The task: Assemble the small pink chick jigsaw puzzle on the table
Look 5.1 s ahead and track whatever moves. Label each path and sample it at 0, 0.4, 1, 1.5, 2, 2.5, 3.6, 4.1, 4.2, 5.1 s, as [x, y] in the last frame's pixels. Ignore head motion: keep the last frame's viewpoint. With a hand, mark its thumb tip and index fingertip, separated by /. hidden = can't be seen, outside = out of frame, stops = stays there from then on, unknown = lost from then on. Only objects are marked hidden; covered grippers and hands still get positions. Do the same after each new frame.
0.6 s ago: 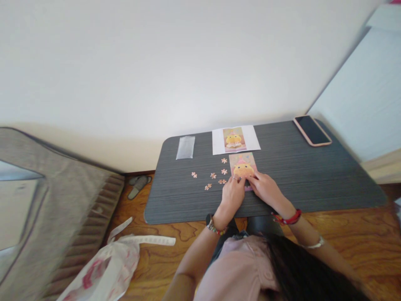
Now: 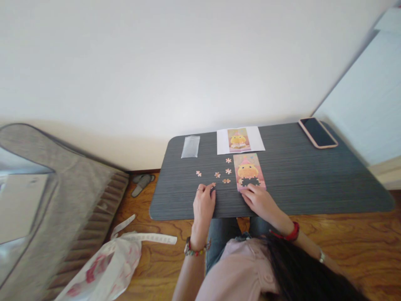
small pink jigsaw piece: [199, 173] [199, 173] [199, 173] [199, 175] [204, 176] [208, 176] hidden hidden hidden [207, 177]
small pink jigsaw piece: [228, 160] [228, 160] [228, 160] [228, 160] [228, 160] [228, 160] [229, 161] [229, 169] stops
small pink jigsaw piece: [228, 171] [228, 171] [228, 171] [228, 171] [228, 171] [228, 171] [228, 171] [225, 171] [227, 175] [229, 183]
left hand: [213, 192]/[213, 185] [210, 192]/[210, 187] [209, 189]/[209, 189] [196, 177]/[198, 172] [201, 179]/[201, 179] [205, 179]/[206, 177] [222, 181]/[223, 179] [218, 179]/[219, 171] [219, 179]/[222, 173] [219, 191]/[220, 186]
right hand: [244, 195]/[240, 195] [233, 185]/[231, 184] [228, 181]/[229, 183] [230, 186]/[227, 184] [232, 189]/[229, 188] [237, 191]/[234, 190] [228, 159]/[231, 159] [227, 171]/[229, 172] [230, 176]/[231, 175] [233, 174]/[231, 173]

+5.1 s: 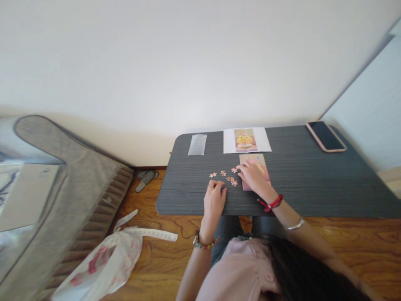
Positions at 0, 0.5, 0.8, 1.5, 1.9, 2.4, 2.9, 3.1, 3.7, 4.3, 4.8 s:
small pink jigsaw piece: [234, 170] [233, 172] [241, 176] [248, 181] stops
left hand: [224, 189]/[226, 185] [226, 184]/[227, 179] [234, 180]/[235, 176] [246, 186]/[247, 182] [247, 186]/[249, 183] [247, 186]/[250, 183] [248, 187]/[249, 183] [248, 187]/[249, 184] [248, 188]/[250, 182] [242, 184]/[246, 179] [230, 190]/[230, 187]
right hand: [239, 174]/[236, 172] [234, 172]/[237, 172] [242, 178]/[244, 176] [251, 182]/[253, 181] [252, 182]/[253, 181] [254, 184]/[252, 183] [257, 187]/[250, 183] [257, 186]/[251, 183] [257, 186]/[251, 184] [254, 183]/[249, 181] [237, 185]/[238, 187]

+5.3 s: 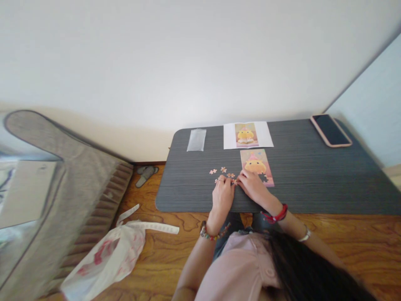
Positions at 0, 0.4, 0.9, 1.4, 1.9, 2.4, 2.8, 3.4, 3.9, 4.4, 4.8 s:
small pink jigsaw piece: [213, 171] [213, 171] [213, 171] [213, 171] [213, 171] [214, 171] [239, 175] [256, 175] stops
small pink jigsaw piece: [234, 181] [244, 184] [250, 183] [236, 182] [233, 181] stops
left hand: [233, 185]/[232, 183] [241, 186]/[242, 184] [247, 186]/[246, 181] [229, 184]/[228, 179] [209, 173]/[210, 174] [209, 172]/[211, 174] [231, 176]/[232, 177] [250, 176]/[250, 178] stops
right hand: [237, 181]/[238, 183] [247, 184]/[246, 185] [254, 184]/[253, 186] [239, 183]/[239, 186] [238, 182]/[238, 184] [239, 181]/[238, 184] [245, 176]/[242, 176] [262, 177]/[259, 177] [262, 177]/[260, 178] [261, 178]/[259, 177] [261, 179]/[257, 177]

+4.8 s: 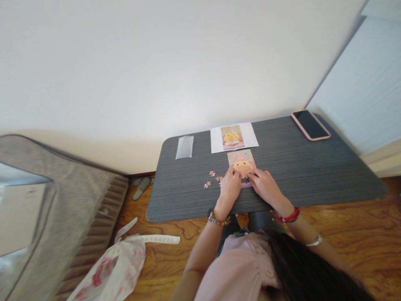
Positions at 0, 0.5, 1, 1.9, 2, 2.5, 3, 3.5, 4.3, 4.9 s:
left hand: [240, 176]/[239, 177] [242, 177]/[244, 178] [242, 183]/[244, 176] [242, 182]/[244, 177] [242, 181]/[244, 177] [242, 177]/[242, 177] [240, 176]/[240, 178] [241, 180]/[243, 178] [241, 184]/[243, 178] [234, 178]/[235, 168]
right hand: [250, 179]/[246, 178] [250, 179]/[246, 176] [249, 180]/[246, 177] [250, 179]/[248, 178] [250, 179]/[247, 178] [248, 177]/[247, 178] [247, 177]/[247, 179] [248, 177]/[247, 178] [248, 178]/[246, 178] [255, 175]/[252, 167]

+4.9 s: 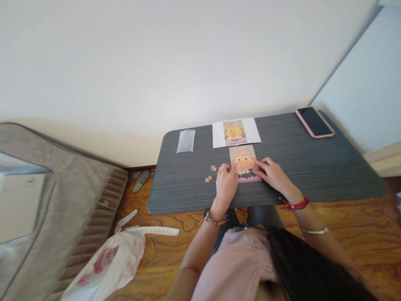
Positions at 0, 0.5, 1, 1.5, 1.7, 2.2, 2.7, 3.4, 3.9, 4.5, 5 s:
small pink jigsaw piece: [222, 178] [222, 178] [222, 178] [223, 179] [223, 180] [249, 173] [251, 171] stops
left hand: [235, 173]/[236, 163] [234, 174]/[233, 164] [208, 181]/[210, 178] [220, 182]/[222, 179] [221, 182]/[222, 180] [248, 176]/[247, 173] [248, 171]/[247, 169] [248, 171]/[248, 173] [248, 176]/[248, 176] [243, 179]/[246, 173] [219, 182]/[220, 174]
right hand: [256, 171]/[253, 163] [256, 170]/[253, 163] [232, 181]/[229, 180] [226, 179]/[226, 180] [226, 180]/[226, 180] [253, 175]/[251, 174] [252, 172]/[252, 171] [254, 173]/[253, 174] [255, 175]/[253, 175] [258, 177]/[252, 174] [259, 177]/[257, 168]

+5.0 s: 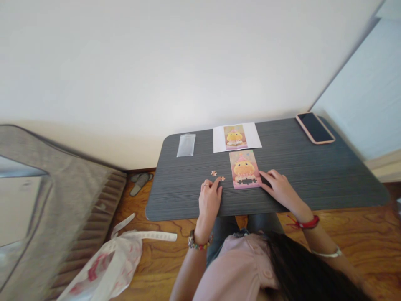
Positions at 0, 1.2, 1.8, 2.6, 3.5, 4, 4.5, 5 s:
small pink jigsaw piece: [214, 173] [214, 173] [214, 173] [213, 174] [213, 175] [223, 176] [246, 178] [245, 180]
left hand: [220, 188]/[220, 179] [224, 183]/[221, 173] [207, 188]/[206, 186] [206, 186]/[207, 185] [209, 179]/[211, 175] [221, 179]/[222, 177] [245, 182]/[245, 179] [242, 182]/[242, 180]
right hand: [260, 182]/[258, 174] [258, 180]/[256, 173] [226, 180]/[225, 180] [214, 174]/[216, 172] [215, 177]/[217, 176] [225, 177]/[226, 177] [250, 181]/[249, 179] [248, 182]/[248, 181]

